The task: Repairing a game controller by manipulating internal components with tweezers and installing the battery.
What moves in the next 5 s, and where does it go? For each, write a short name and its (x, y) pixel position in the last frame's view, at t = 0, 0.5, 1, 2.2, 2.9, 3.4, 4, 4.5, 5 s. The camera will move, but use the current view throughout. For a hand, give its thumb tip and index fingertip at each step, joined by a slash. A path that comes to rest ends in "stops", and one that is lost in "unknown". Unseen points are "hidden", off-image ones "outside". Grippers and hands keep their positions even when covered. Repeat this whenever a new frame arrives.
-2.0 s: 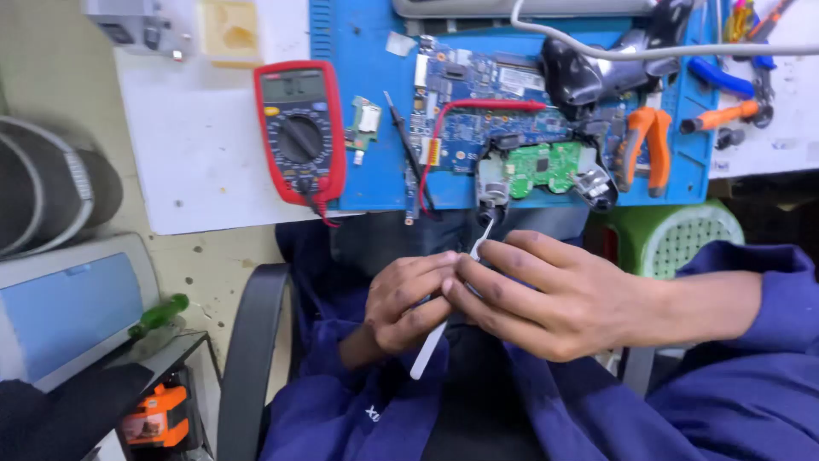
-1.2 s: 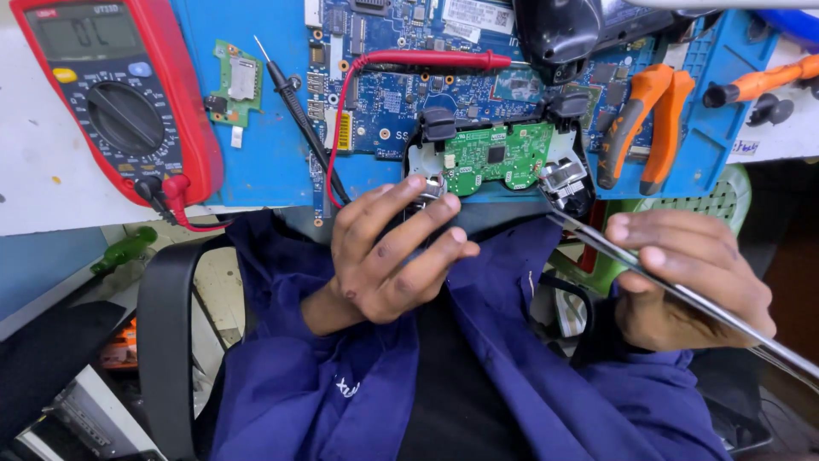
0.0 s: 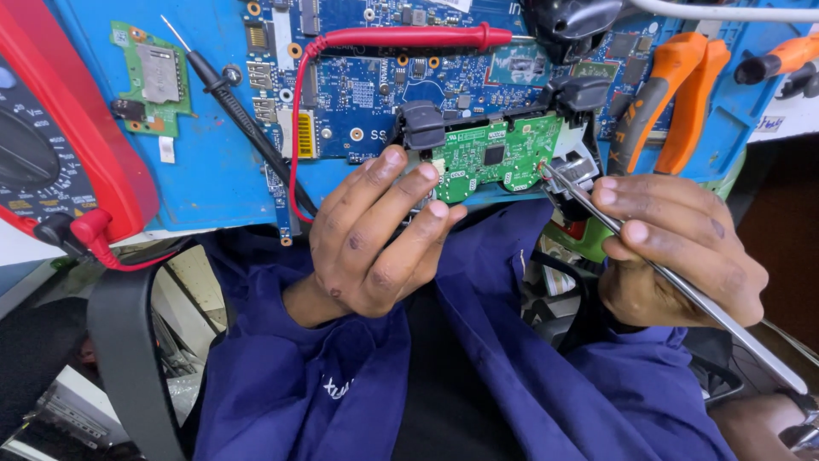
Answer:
metal tweezers: (672, 278) (674, 272) (675, 254) (669, 252) (670, 264) (669, 269) (673, 267) (659, 260) (808, 212)
opened game controller with green circuit board: (494, 156) (478, 158) (470, 151) (463, 154) (458, 162) (448, 168) (447, 170) (442, 173) (473, 176)
right hand: (606, 230)/(634, 231) (605, 223)/(631, 223) (632, 215)/(665, 226) (631, 209)/(654, 218) (610, 235)/(639, 231) (613, 232)/(641, 238) (621, 232)/(642, 230) (611, 223)/(635, 225) outside/(805, 214)

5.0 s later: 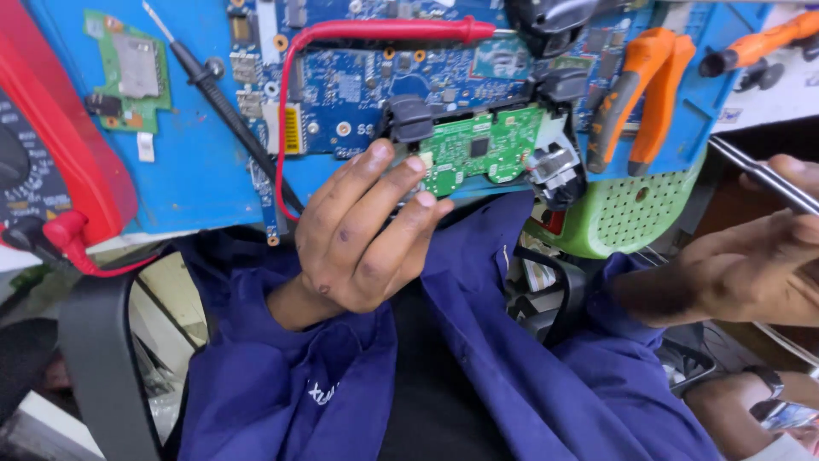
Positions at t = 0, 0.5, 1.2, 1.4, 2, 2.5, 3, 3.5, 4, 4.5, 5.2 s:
metal tweezers: (783, 187) (803, 208) outside outside outside (796, 238) (800, 238) (788, 238) outside (803, 181) (787, 203)
right hand: outside/(779, 190) (781, 192)/(772, 189) (796, 188)/(800, 192) (811, 195)/(813, 198) (791, 198)/(800, 203) (770, 199)/(776, 204) (777, 197)/(786, 206) (762, 194)/(766, 202) (811, 197)/(810, 200) (786, 162)/(776, 173) (762, 179)/(776, 184)

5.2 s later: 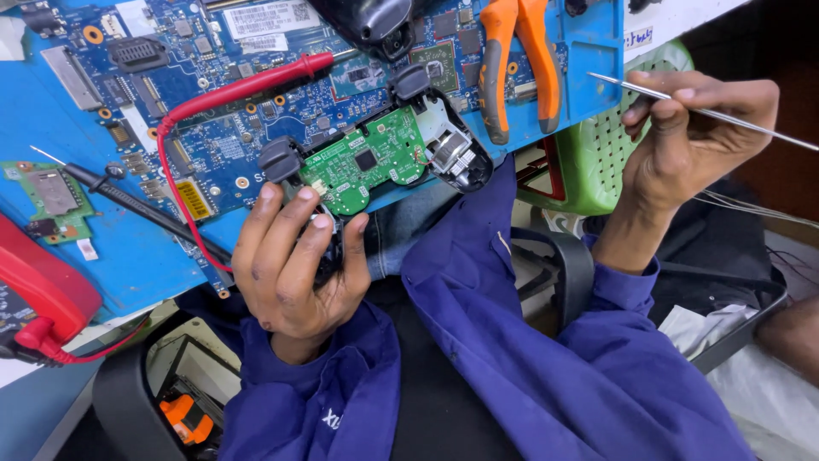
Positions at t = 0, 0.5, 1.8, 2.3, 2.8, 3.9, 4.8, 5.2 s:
metal tweezers: (706, 113) (606, 259) (442, 222) (446, 218) (446, 218) (436, 178) (420, 183) (422, 186)
opened game controller with green circuit board: (366, 161) (325, 171) (312, 151) (309, 152) (305, 154) (295, 163) (283, 170) (283, 169)
left hand: (362, 217)/(323, 227) (330, 214)/(292, 224) (317, 211)/(293, 203) (315, 212)/(288, 205) (312, 214)/(286, 207) (302, 216)/(281, 209) (282, 225)/(277, 209) (286, 225)/(276, 210)
right hand: (668, 98)/(694, 96) (585, 275)/(583, 255) (381, 205)/(393, 192) (391, 216)/(405, 198) (390, 215)/(404, 203) (384, 174)/(418, 169) (360, 176)/(401, 178) (360, 179)/(408, 188)

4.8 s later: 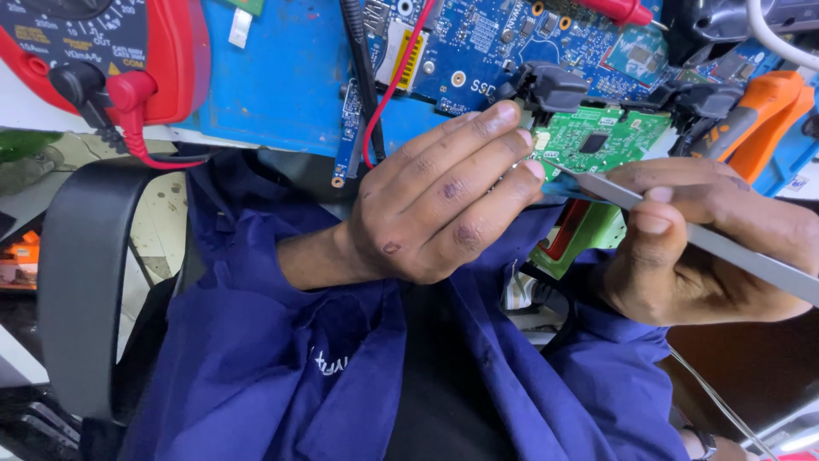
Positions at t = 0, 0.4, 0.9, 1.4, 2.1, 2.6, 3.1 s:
metal tweezers: (697, 236) (692, 237) (690, 240) (689, 241) (679, 283) (676, 298) (590, 331)
right hand: (657, 197)/(631, 208) (643, 197)/(630, 220) (638, 203)/(624, 223) (646, 211)/(644, 220) (594, 237)/(622, 221) (588, 239)/(611, 225) (548, 257)/(569, 248)

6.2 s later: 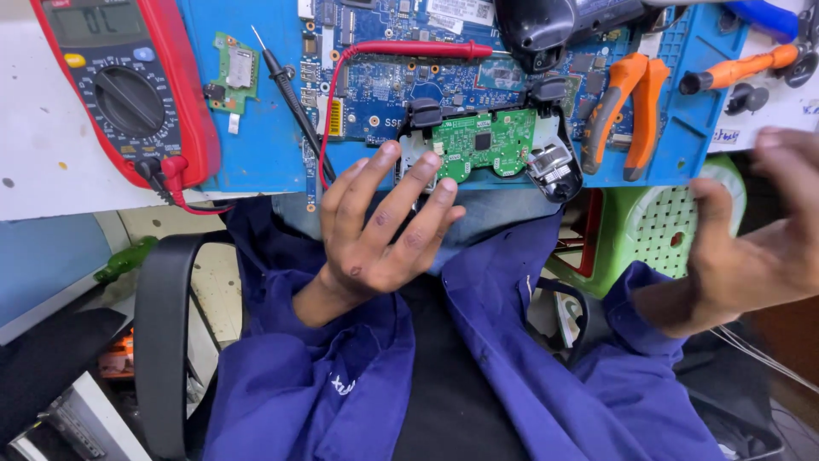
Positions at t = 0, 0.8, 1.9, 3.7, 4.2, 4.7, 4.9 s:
left hand: (462, 208)/(454, 186) (401, 204)/(425, 168) (421, 190)/(425, 185) (418, 227)/(380, 213) (428, 227)/(395, 208) (434, 250)/(402, 225) (432, 265)/(402, 236)
right hand: (703, 181)/(748, 155) (536, 183)/(576, 146) (533, 189)/(570, 153) unknown

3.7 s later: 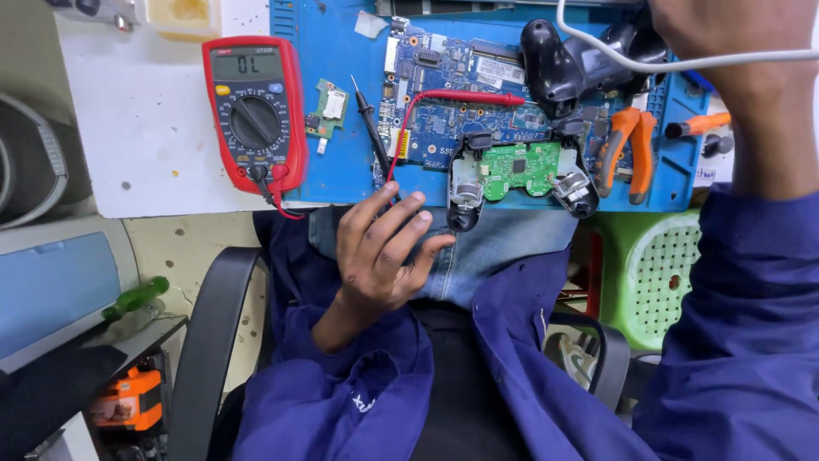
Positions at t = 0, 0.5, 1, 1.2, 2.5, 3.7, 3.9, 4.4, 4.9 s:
gray battery pack with wires: hidden hidden hidden (787, 96) (581, 229) (582, 246) stops
left hand: (452, 237)/(426, 220) (460, 238)/(436, 218) (468, 254)/(443, 231) (469, 263)/(446, 237) (541, 250)/(549, 244) (540, 253)/(532, 225) (525, 232)/(529, 227) (524, 235)/(528, 233) (520, 232)/(526, 238)

